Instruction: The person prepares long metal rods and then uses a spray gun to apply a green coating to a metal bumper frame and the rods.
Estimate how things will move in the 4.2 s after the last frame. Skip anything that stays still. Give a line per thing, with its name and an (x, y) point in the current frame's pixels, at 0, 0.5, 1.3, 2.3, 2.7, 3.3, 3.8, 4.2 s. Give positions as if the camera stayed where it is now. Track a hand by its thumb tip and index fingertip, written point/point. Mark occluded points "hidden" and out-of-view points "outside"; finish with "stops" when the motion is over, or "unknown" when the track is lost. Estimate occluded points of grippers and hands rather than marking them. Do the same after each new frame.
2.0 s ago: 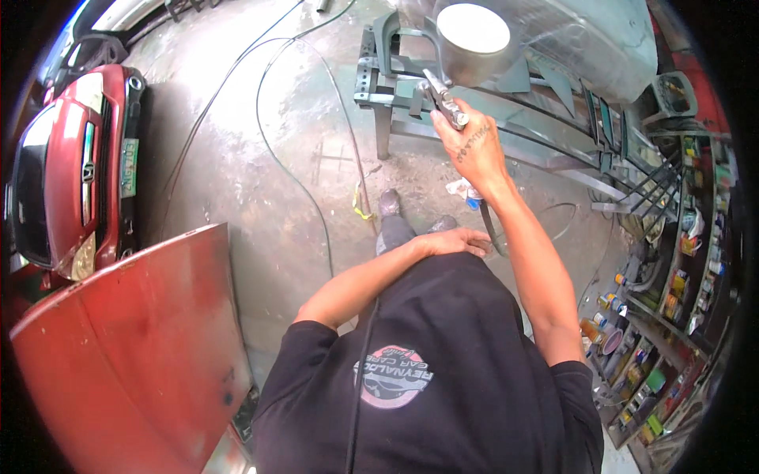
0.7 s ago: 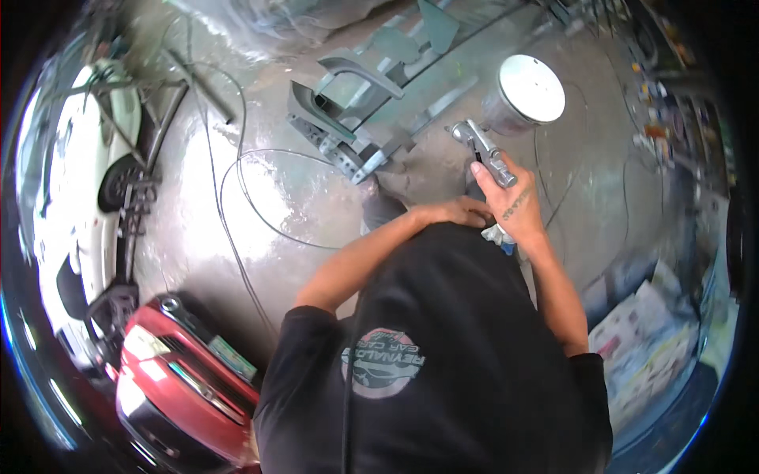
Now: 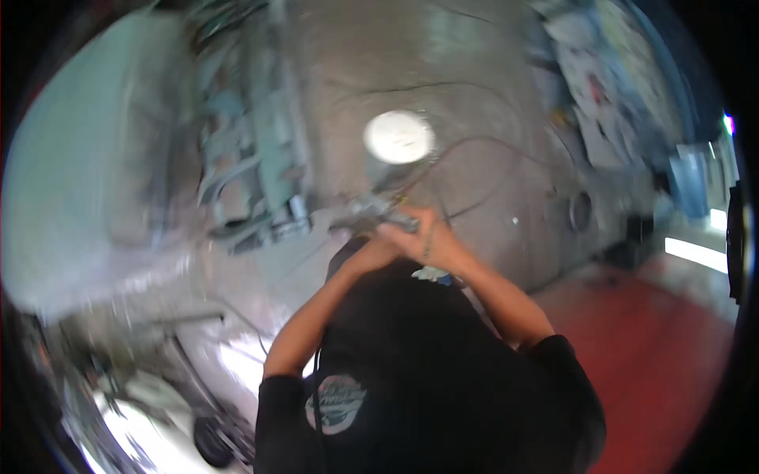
metal spray gun with white-lidded cup: (389, 180) (470, 294) (511, 405) (565, 440) (470, 434) (350, 394) (282, 329) (274, 272)
left hand: (407, 248)/(409, 239) (416, 241)/(422, 213) (499, 469)/(542, 436) (509, 465)/(527, 454) (466, 453)/(499, 428) (350, 412)/(338, 389) (286, 353)/(270, 299) (248, 316)/(238, 283)
right hand: (387, 226)/(388, 213) (475, 344)/(470, 316) (493, 376)/(509, 360) (536, 435)/(526, 427) (427, 452)/(408, 441) (328, 397)/(344, 386) (271, 346)/(282, 335) (256, 304)/(271, 287)

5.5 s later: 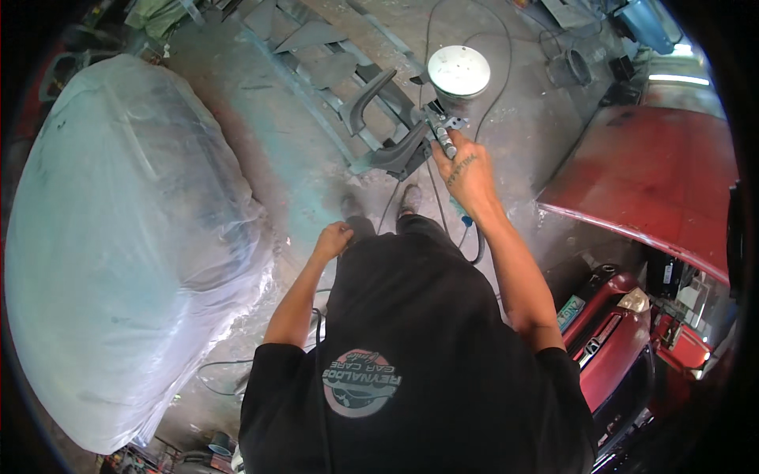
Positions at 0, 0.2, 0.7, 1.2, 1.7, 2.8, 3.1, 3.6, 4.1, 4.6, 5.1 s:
metal spray gun with white-lidded cup: (451, 107) (446, 103) (449, 107) (482, 107) (524, 104) (514, 92) (512, 95) (505, 148) (504, 155) (511, 144) (484, 152)
left hand: (351, 232)/(347, 228) (348, 235)/(345, 229) (342, 233)/(339, 229) (340, 238)/(335, 236) (342, 243)/(338, 242) (371, 252)/(370, 251) (374, 257)/(372, 255) (379, 253)/(378, 253) (378, 255)/(376, 255) (378, 262)/(378, 261) (374, 267)/(373, 266)
right hand: (437, 145)/(445, 135) (432, 143)/(441, 136) (433, 148)/(442, 139) (460, 142)/(467, 141) (502, 131)/(504, 134) (510, 126)/(506, 126) (507, 132)/(505, 127) (515, 187)/(508, 178) (511, 193)/(504, 184) (511, 185)/(504, 174) (491, 201)/(486, 186)

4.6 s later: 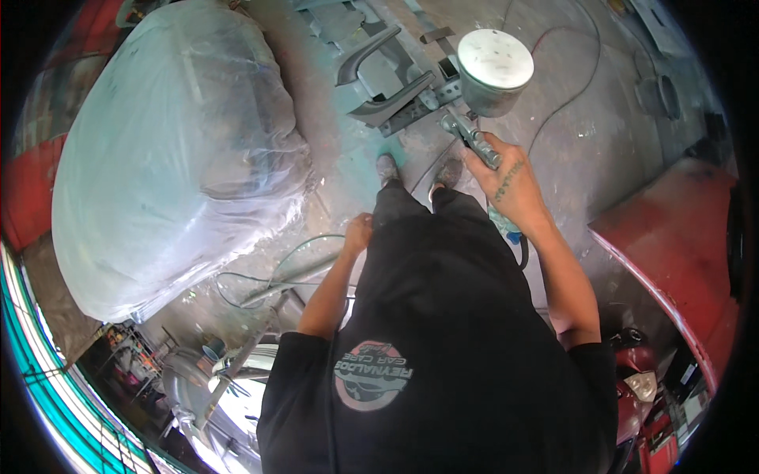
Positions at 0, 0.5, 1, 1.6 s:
metal spray gun with white-lidded cup: (480, 107) (437, 109) (417, 89) (426, 72)
left hand: (369, 217)/(372, 217) (363, 220)/(365, 219) (352, 212)/(353, 208) (354, 211)/(356, 210)
right hand: (465, 155)/(471, 144) (430, 166)/(439, 152) (405, 141)/(420, 126) (421, 118)/(434, 114)

